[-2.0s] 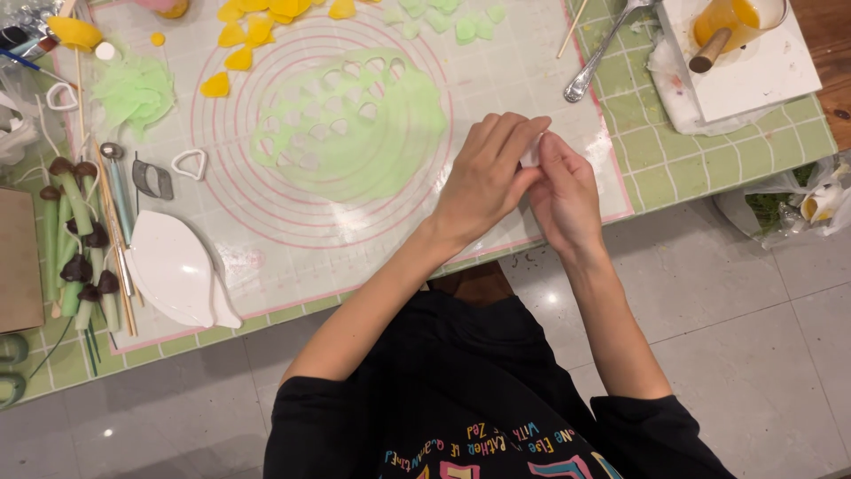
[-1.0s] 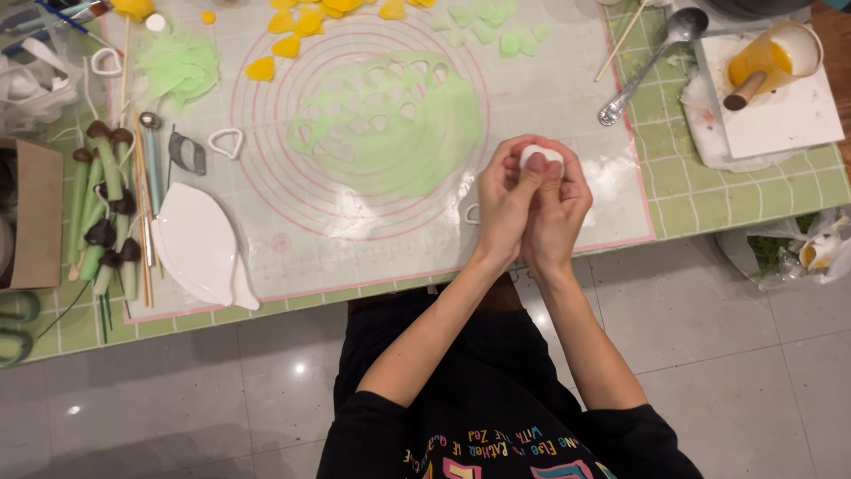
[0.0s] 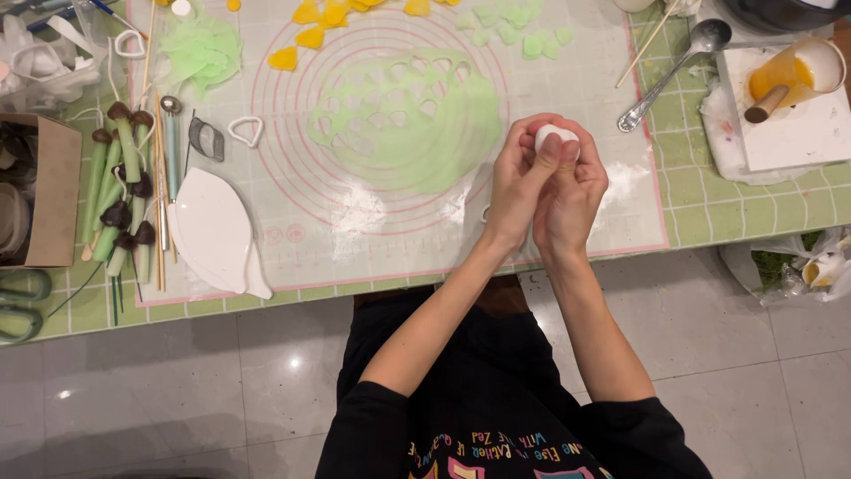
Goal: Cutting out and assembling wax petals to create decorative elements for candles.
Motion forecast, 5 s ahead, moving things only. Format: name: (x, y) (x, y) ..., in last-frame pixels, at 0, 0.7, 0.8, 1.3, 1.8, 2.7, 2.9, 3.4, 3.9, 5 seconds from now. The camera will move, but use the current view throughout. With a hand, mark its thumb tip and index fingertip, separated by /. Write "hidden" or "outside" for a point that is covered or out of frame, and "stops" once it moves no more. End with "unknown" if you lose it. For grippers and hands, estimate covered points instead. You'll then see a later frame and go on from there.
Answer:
white concave petal mold half: (557, 133) (570, 139) (570, 139) (581, 138) (590, 144) (600, 133) (603, 141) (496, 129) (406, 125) (399, 117)
white convex petal mold half: (556, 138) (566, 139) (566, 138) (530, 116) (534, 135) (543, 168) stops
small white petal cutter: (488, 214) (488, 214) (488, 214) (488, 214) (488, 214) (488, 214) (485, 198) (360, 127) (354, 131) (354, 118)
left hand: (555, 136)/(560, 124) (565, 168)/(572, 102) (556, 163)/(573, 115) (535, 134)/(531, 101) (573, 150)/(575, 130) (499, 56)/(497, 36) (493, 218)/(493, 193) (367, 139)/(361, 98) (357, 138)/(364, 92) (357, 133)/(357, 141)
right hand: (571, 137)/(551, 122) (594, 129)/(567, 112) (588, 131)/(561, 112) (609, 137)/(580, 112) (611, 143)/(588, 134) (633, 129)/(604, 108) (638, 132)/(605, 114) (464, 131)/(457, 113) (377, 139)/(366, 116) (373, 140)/(374, 122)

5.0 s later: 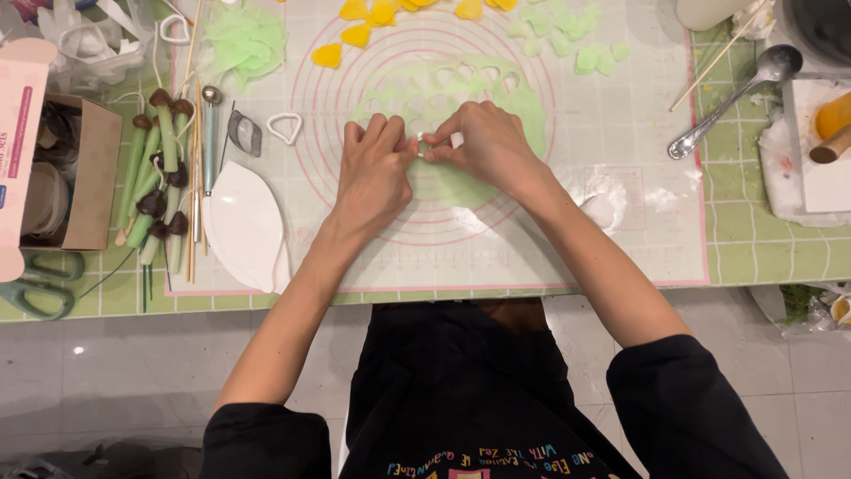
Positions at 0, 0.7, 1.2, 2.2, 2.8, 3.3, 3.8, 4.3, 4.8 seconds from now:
white concave petal mold half: (456, 138) (471, 137) (460, 141) (473, 144) (463, 144) (504, 142) (605, 192) (624, 202) (629, 193)
small white petal cutter: (422, 144) (424, 144) (426, 144) hidden (422, 137) (445, 118) (547, 174) (566, 181) (559, 174)
light green wax petal: hidden hidden hidden hidden hidden (461, 123) (550, 176) (569, 183) (575, 178)
left hand: (414, 152)/(412, 159) (431, 158)/(422, 137) (427, 157)/(424, 138) (427, 155)/(423, 139) (422, 150)/(417, 140) (444, 123)/(454, 107) (547, 173)/(554, 171) (568, 181)/(572, 180) (561, 176)/(565, 165)
right hand: (427, 159)/(430, 140) (441, 163)/(427, 114) (437, 173)/(425, 132) (443, 170)/(434, 117) (431, 177)/(430, 135) (454, 145)/(454, 92) (549, 185)/(552, 153) (565, 194)/(572, 163) (578, 189)/(577, 164)

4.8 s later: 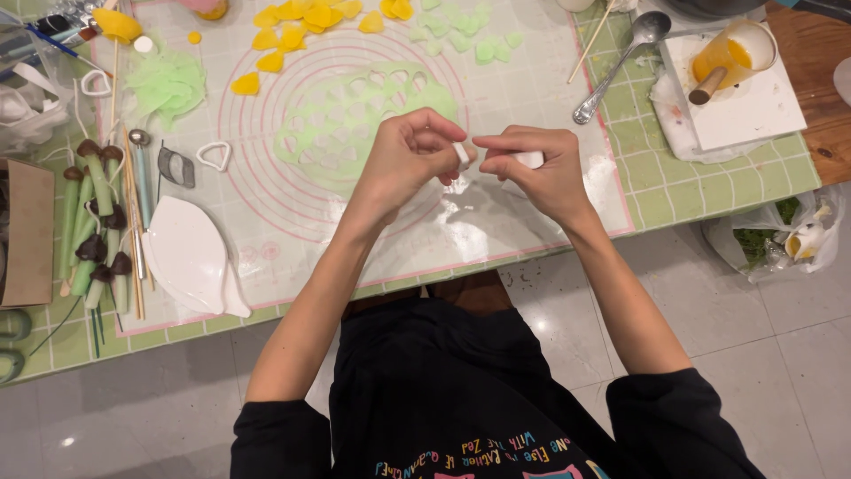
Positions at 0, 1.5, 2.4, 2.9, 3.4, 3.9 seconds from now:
white concave petal mold half: (528, 158) (499, 167) (546, 161) (565, 156) (538, 170) (536, 151)
white convex petal mold half: (453, 184) hidden (518, 150) (525, 157) (537, 163) (536, 154)
small white petal cutter: (461, 153) (462, 201) hidden hidden hidden hidden
light green wax petal: (479, 154) (499, 165) (547, 161) (565, 154) hidden hidden
left hand: (463, 154)/(465, 144) (494, 169)/(482, 170) (537, 154)/(540, 146) (522, 182)/(531, 149) (518, 178)/(542, 144) (542, 172)/(537, 123)
right hand: (484, 164)/(477, 142) (520, 138)/(477, 143) (571, 147)/(542, 149) (594, 147)/(561, 138) (578, 142)/(524, 147) (538, 156)/(524, 135)

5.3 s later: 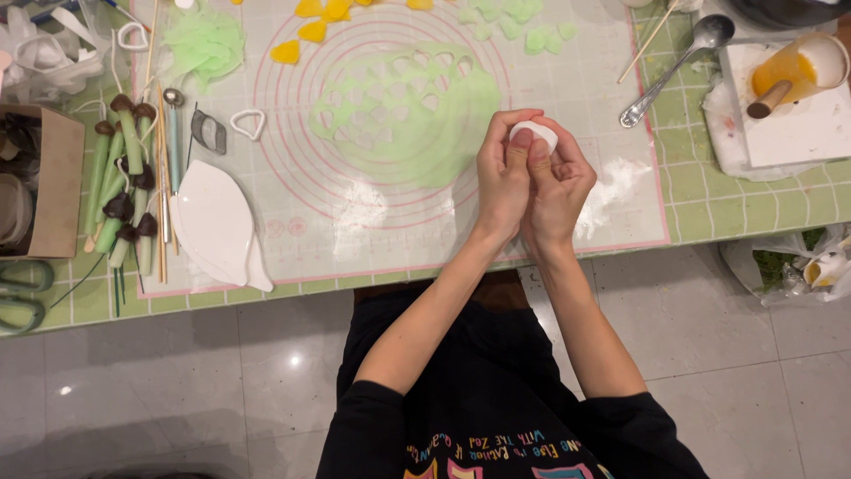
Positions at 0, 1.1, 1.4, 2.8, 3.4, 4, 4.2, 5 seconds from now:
white concave petal mold half: (535, 133) (594, 139) (591, 151) (563, 143) (441, 122) (432, 115) (432, 113) (448, 116)
white convex petal mold half: (533, 138) (535, 151) hidden (534, 158) stops
small white petal cutter: hidden hidden hidden (470, 188) (399, 125) (400, 128) (404, 128) (404, 117)
left hand: (523, 128)/(537, 117) (540, 163)/(535, 130) (567, 134)/(576, 115) (484, 194)/(489, 169) (397, 138)/(394, 93) (386, 131)/(396, 121) (386, 140)/(398, 121) (400, 131)/(401, 113)
right hand: (536, 141)/(535, 119) (620, 146)/(589, 120) (613, 157)/(589, 141) (561, 119)/(550, 110) (411, 131)/(407, 116) (408, 132)/(412, 121) (411, 132)/(414, 121) (417, 151)/(414, 104)

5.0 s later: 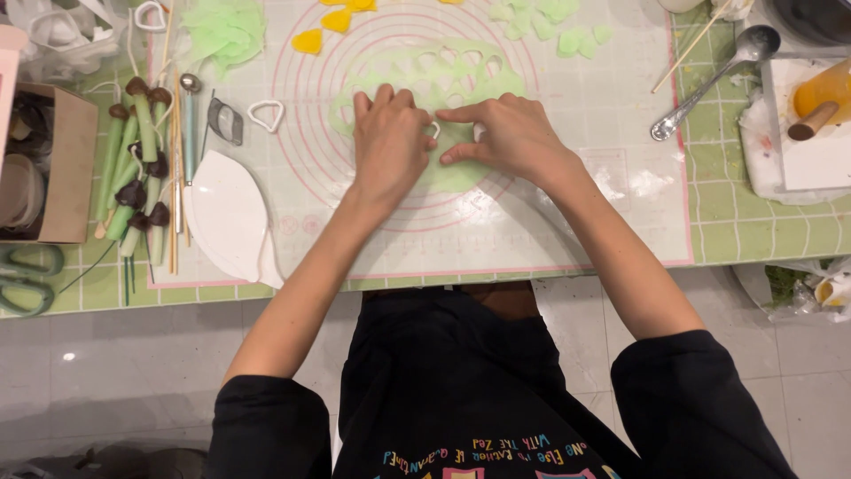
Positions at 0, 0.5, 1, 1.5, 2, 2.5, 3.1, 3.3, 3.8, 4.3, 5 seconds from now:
white concave petal mold half: (479, 132) (475, 135) (493, 133) (490, 145) (496, 143) (579, 175) (578, 191) (582, 179) (579, 195) (590, 198) (586, 171)
small white petal cutter: (432, 129) (433, 135) (433, 132) (428, 133) (433, 102) (519, 159) (521, 179) (528, 175) (540, 166) hidden hidden
light green wax petal: hidden hidden hidden hidden (434, 103) (519, 160) (523, 180) (531, 173) (551, 157) (570, 150) (586, 170)
left hand: (426, 144)/(429, 126) (427, 149)/(431, 130) (422, 144)/(423, 131) (419, 141)/(419, 136) (430, 118)/(436, 108) (517, 154)/(531, 153) (522, 177)/(535, 170) (531, 167)/(523, 162) (534, 168)/(537, 156) (545, 169)/(558, 153) (575, 173)/(570, 176)
right hand: (444, 167)/(443, 116) (441, 167)/(440, 121) (458, 165)/(455, 116) (456, 172)/(455, 137) (455, 153)/(450, 99) (527, 164)/(529, 138) (525, 188)/(527, 153) (542, 172)/(536, 162) (573, 160)/(565, 178) (585, 163)/(571, 162) (613, 156)/(583, 148)

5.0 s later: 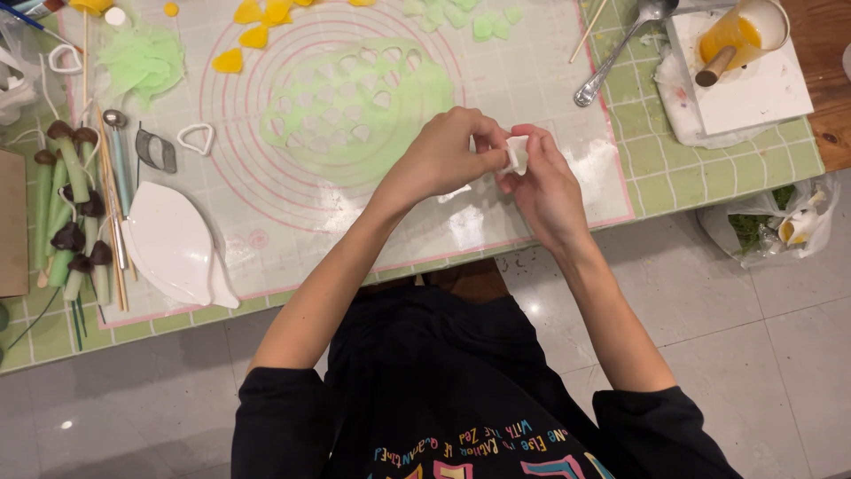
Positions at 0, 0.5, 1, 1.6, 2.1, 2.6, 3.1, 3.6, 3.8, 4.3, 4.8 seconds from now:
white concave petal mold half: (517, 153) (515, 152) (559, 141) (548, 144) (546, 149) (537, 158) (543, 131) (536, 112) (541, 105) (528, 111) (529, 107)
white convex petal mold half: (499, 156) (499, 156) (499, 156) (514, 132) (542, 145) (533, 156) (543, 138) (535, 117) (540, 110) (526, 116) (527, 112)
light green wax petal: (515, 152) (513, 153) (559, 141) (546, 142) hidden hidden hidden hidden hidden hidden hidden
left hand: (502, 157)/(500, 160) (505, 151)/(497, 144) (475, 171)/(476, 168) (508, 154)/(530, 112) (533, 142)/(547, 126) (536, 140)/(557, 126) (545, 140)/(545, 118) (529, 113)/(536, 106) (543, 117)/(542, 98) (530, 113)/(524, 112) (531, 110)/(522, 107)
right hand: (538, 135)/(511, 132) (526, 143)/(509, 129) (579, 135)/(558, 117) (567, 134)/(545, 113) (566, 129)/(532, 113) (555, 131)/(526, 115) (549, 138)/(541, 116) (553, 120)/(540, 100) (556, 113)/(542, 90) (550, 117)/(532, 102) (553, 113)/(534, 95)

